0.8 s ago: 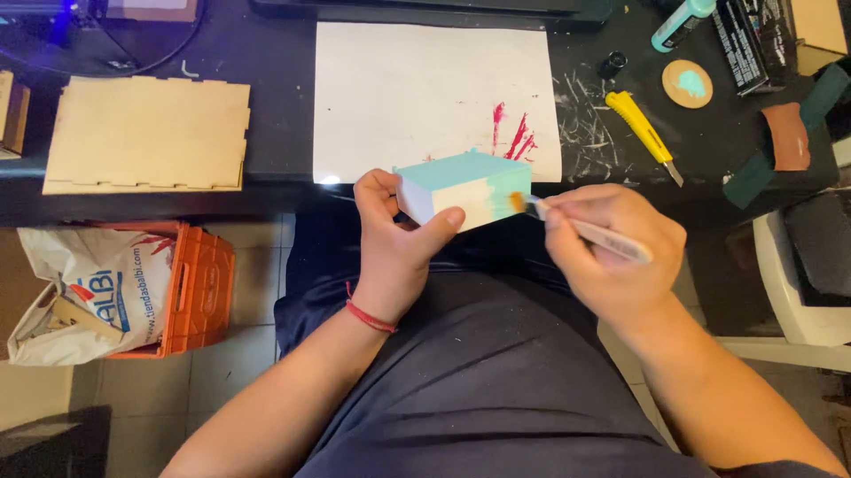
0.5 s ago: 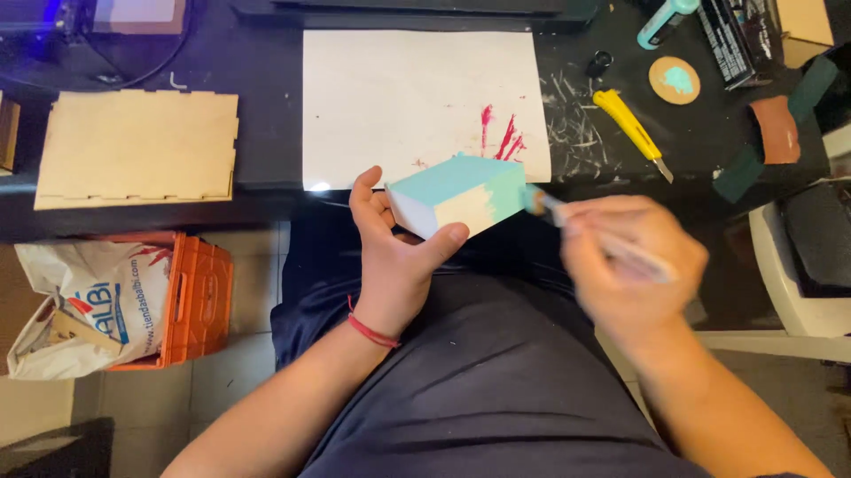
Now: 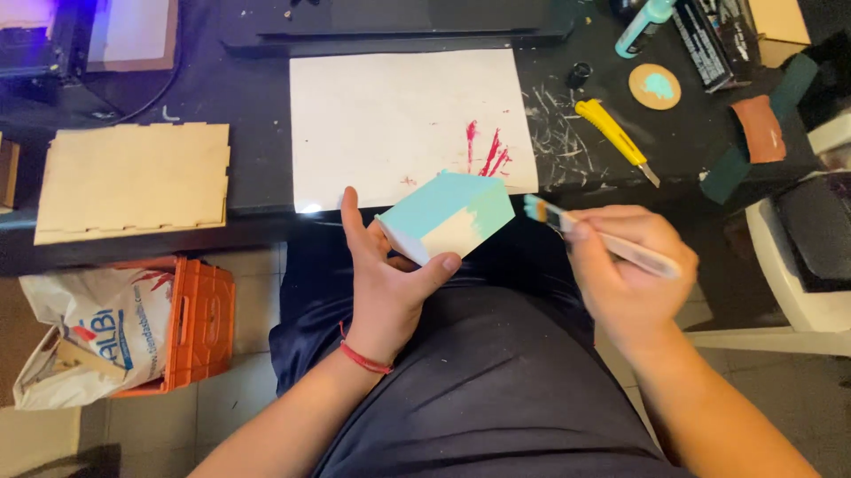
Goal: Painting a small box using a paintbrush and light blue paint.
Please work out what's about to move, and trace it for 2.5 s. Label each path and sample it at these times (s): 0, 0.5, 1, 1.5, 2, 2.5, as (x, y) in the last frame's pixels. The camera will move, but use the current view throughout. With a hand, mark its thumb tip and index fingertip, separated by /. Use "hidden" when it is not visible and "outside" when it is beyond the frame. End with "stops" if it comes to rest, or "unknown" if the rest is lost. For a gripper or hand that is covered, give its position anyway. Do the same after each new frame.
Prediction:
white-handled paintbrush: (601, 238) (557, 257) (552, 252) (662, 177) (729, 51) (717, 40)
left hand: (454, 256)/(347, 192) (467, 266)/(356, 191) (472, 267)/(360, 190) (463, 266)/(356, 193) (445, 266)/(355, 199) (448, 287)/(353, 187)
right hand: (577, 218)/(582, 228) (527, 249)/(532, 249) (538, 258)/(520, 251) (646, 163)/(638, 177) (733, 47)/(725, 53) (711, 37)/(710, 55)

